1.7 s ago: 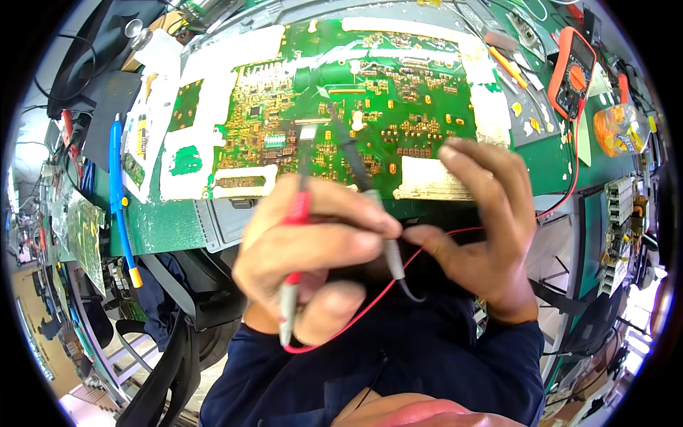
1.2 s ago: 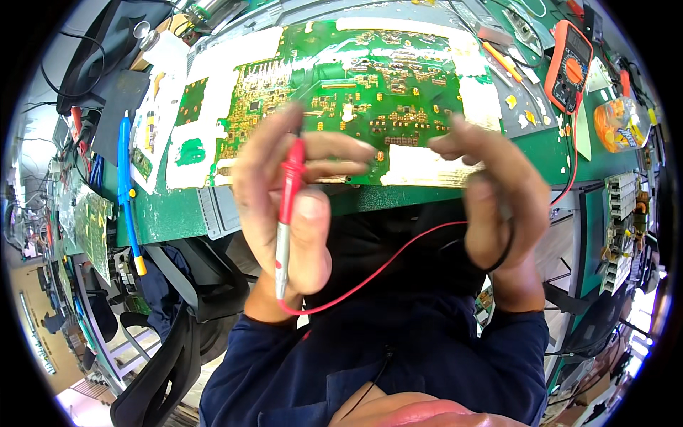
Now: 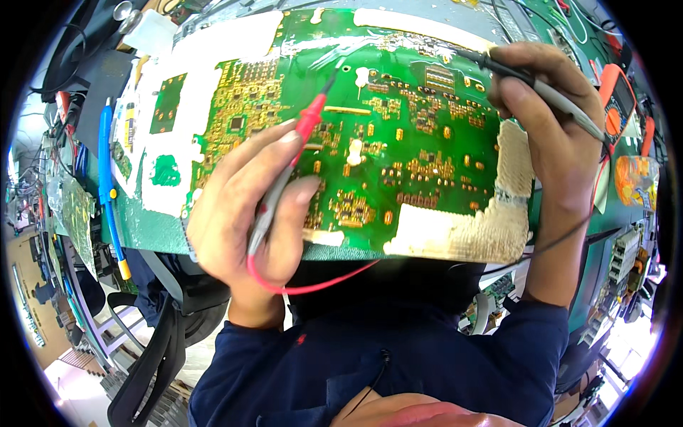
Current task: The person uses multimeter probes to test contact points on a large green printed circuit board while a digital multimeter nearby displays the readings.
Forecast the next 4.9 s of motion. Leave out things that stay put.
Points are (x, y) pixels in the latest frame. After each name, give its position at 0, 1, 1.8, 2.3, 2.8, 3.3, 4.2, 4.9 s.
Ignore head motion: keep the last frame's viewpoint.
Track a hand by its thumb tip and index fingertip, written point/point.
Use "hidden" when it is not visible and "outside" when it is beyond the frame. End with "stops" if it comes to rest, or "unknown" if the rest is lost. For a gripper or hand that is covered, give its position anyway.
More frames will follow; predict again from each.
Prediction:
red and grey multimeter probe: (291, 160) (307, 161) (242, 24) (276, 67) (277, 80) (286, 88) (285, 99) (280, 96)
black and grey multimeter probe: (530, 81) (494, 122) (488, 120) (497, 130) (496, 132) (501, 120) stops
left hand: (310, 172)/(289, 135) (311, 200)/(309, 152) (241, 27)/(262, 6) (277, 82)/(287, 60) (262, 102)/(287, 70) (264, 102)/(299, 75) (272, 111)/(303, 80) (289, 106)/(298, 81)
right hand: (514, 87)/(496, 56) (472, 116)/(467, 93) (463, 104)/(456, 90) (476, 115)/(466, 95) (466, 123)/(461, 99) (468, 118)/(460, 94) (479, 112)/(476, 92) (476, 111)/(471, 91)

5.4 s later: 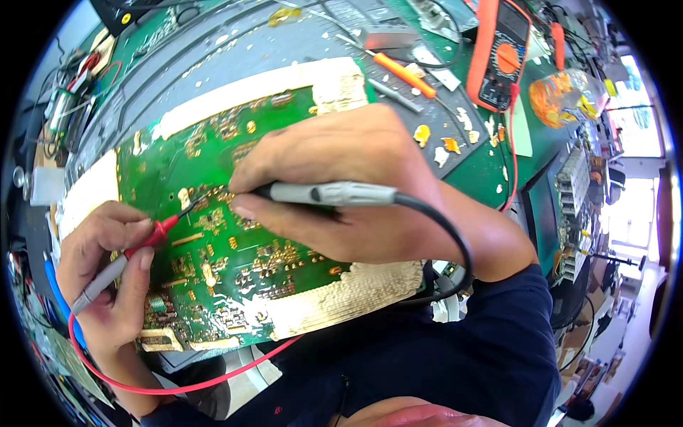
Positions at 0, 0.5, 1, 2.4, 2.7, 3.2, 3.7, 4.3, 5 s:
red and grey multimeter probe: (128, 254) (104, 233) (129, 217) (127, 208) (128, 207) (117, 220) (126, 231) (133, 225) (141, 233)
black and grey multimeter probe: (275, 192) (302, 215) (292, 258) (290, 262) (287, 262) (266, 275) (282, 259) (300, 225) (359, 140)
left hand: (141, 248)/(137, 239) (121, 238)/(118, 202) (146, 216)/(152, 192) (125, 212)/(143, 193) (135, 207)/(147, 191) (132, 211)/(134, 209) (147, 220)/(147, 212) (150, 220)/(152, 205) (160, 239)/(157, 205)
right hand: (247, 208)/(254, 190) (278, 214)/(253, 203) (282, 253)/(246, 233) (281, 253)/(239, 239) (268, 252)/(233, 240) (274, 249)/(287, 238) (268, 253)/(258, 236) (280, 216)/(250, 205) (338, 144)/(325, 128)

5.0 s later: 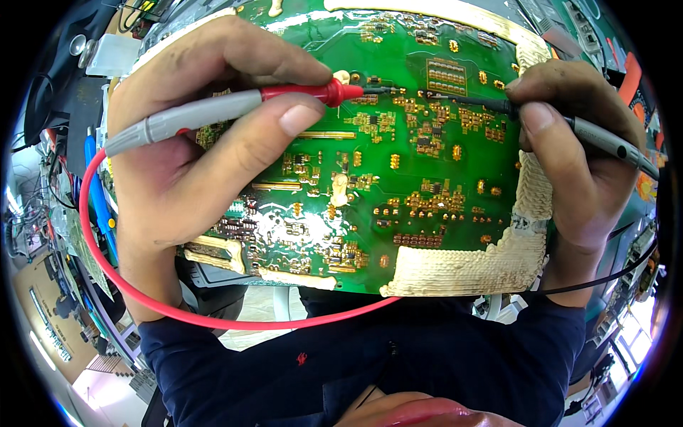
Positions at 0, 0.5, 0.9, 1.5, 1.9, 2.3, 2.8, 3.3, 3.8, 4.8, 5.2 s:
red and grey multimeter probe: (260, 96) (265, 107) (269, 120) (291, 131) (287, 130) (285, 129) (282, 118) (262, 122) (290, 50) (304, 79) (294, 60)
black and grey multimeter probe: (560, 122) (567, 127) (567, 128) (568, 157) (569, 148) (570, 147) (566, 144) (516, 119) (508, 95) (491, 104) (496, 115)
left hand: (299, 112)/(299, 70) (302, 145)/(306, 71) (297, 166)/(305, 81) (308, 163)/(326, 100) (312, 161)/(325, 97) (310, 154)/(328, 100) (302, 134)/(326, 98) (287, 132)/(300, 103) (327, 67)/(328, 55) (344, 89)/(340, 73) (343, 67)/(335, 58)
right hand: (542, 113)/(528, 90) (545, 117)/(533, 93) (546, 115)/(531, 90) (529, 128)/(515, 100) (535, 122)/(521, 96) (538, 124)/(523, 94) (527, 119)/(509, 101) (490, 120)/(493, 107) (487, 99)/(480, 96) (459, 109)/(464, 98) (464, 115)/(472, 101)

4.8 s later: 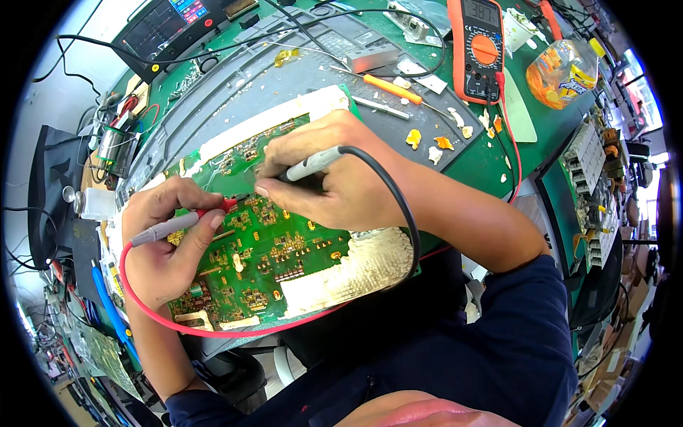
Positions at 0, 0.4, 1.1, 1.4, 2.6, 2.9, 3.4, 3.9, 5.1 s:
red and grey multimeter probe: (196, 216) (190, 208) (208, 169) (207, 174) (214, 177) (216, 176) (215, 177) (209, 183) (216, 180)
black and grey multimeter probe: (290, 174) (294, 179) (327, 232) (325, 236) (325, 232) stops
left hand: (214, 212)/(211, 205) (210, 202)/(207, 198) (215, 178)/(220, 164) (196, 179)/(212, 171) (217, 185)/(226, 175) (215, 186)/(222, 177) (207, 177)/(214, 169) (204, 182)/(212, 175) (225, 191)/(233, 182)
right hand: (266, 193)/(274, 182) (272, 194)/(275, 182) (307, 240)/(287, 208) (306, 252)/(286, 210) (305, 247)/(284, 205) stops

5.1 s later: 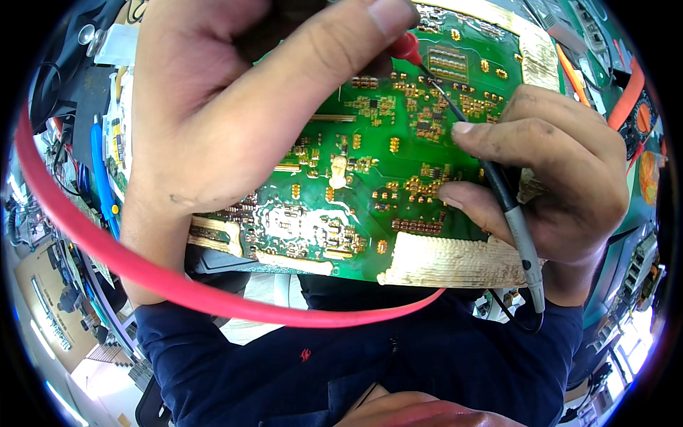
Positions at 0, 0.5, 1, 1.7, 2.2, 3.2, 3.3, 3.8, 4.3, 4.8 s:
red and grey multimeter probe: (379, 21) (376, 23) (373, 23) (368, 26) (308, 12) (312, 14) (312, 17) (305, 15) (310, 18) (338, 9)
black and grey multimeter probe: (507, 196) (506, 197) (505, 197) (498, 199) (467, 206) (462, 204) (463, 203) (461, 204) (465, 202) (627, 136)
left hand: (401, 47)/(401, 44) (396, 46)/(400, 40) (388, 38)/(397, 37) (357, 30)/(374, 29) (348, 23)/(363, 18) (361, 28)/(367, 24) (362, 29)/(367, 26) (356, 29)/(367, 24) (358, 32)/(373, 29) (369, 24)/(381, 21)
right hand: (449, 194)/(470, 125) (449, 194)/(469, 125) (449, 193)/(466, 126) (444, 190)/(458, 124) (448, 195)/(473, 160) (447, 191)/(471, 161) (446, 190)/(472, 162) (449, 190)/(473, 161) (447, 187)/(470, 157) (612, 71)/(565, 74)

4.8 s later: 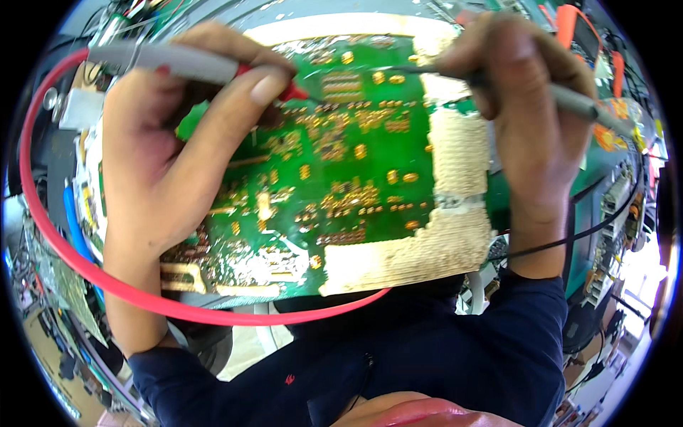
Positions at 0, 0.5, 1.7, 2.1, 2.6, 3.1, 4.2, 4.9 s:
red and grey multimeter probe: (235, 72) (242, 58) (267, 85) (265, 91) (262, 86) (252, 94) (236, 92) (277, 66)
black and grey multimeter probe: (523, 89) (485, 80) (487, 109) (481, 106) (482, 102) (468, 95) (449, 106) (459, 176)
left hand: (258, 79)/(273, 70) (224, 74)/(250, 56) (264, 98)/(280, 77) (258, 100)/(272, 77) (258, 95)/(274, 77) (256, 109)/(277, 88) (272, 106)/(286, 84) (270, 88)/(285, 71)
right hand: (478, 32)/(447, 58) (416, 6)/(411, 71) (416, 72)/(414, 61) (405, 71)/(401, 64) (403, 64)/(402, 65) (351, 78)/(383, 94) (365, 86)/(387, 94) (382, 178)/(392, 125)

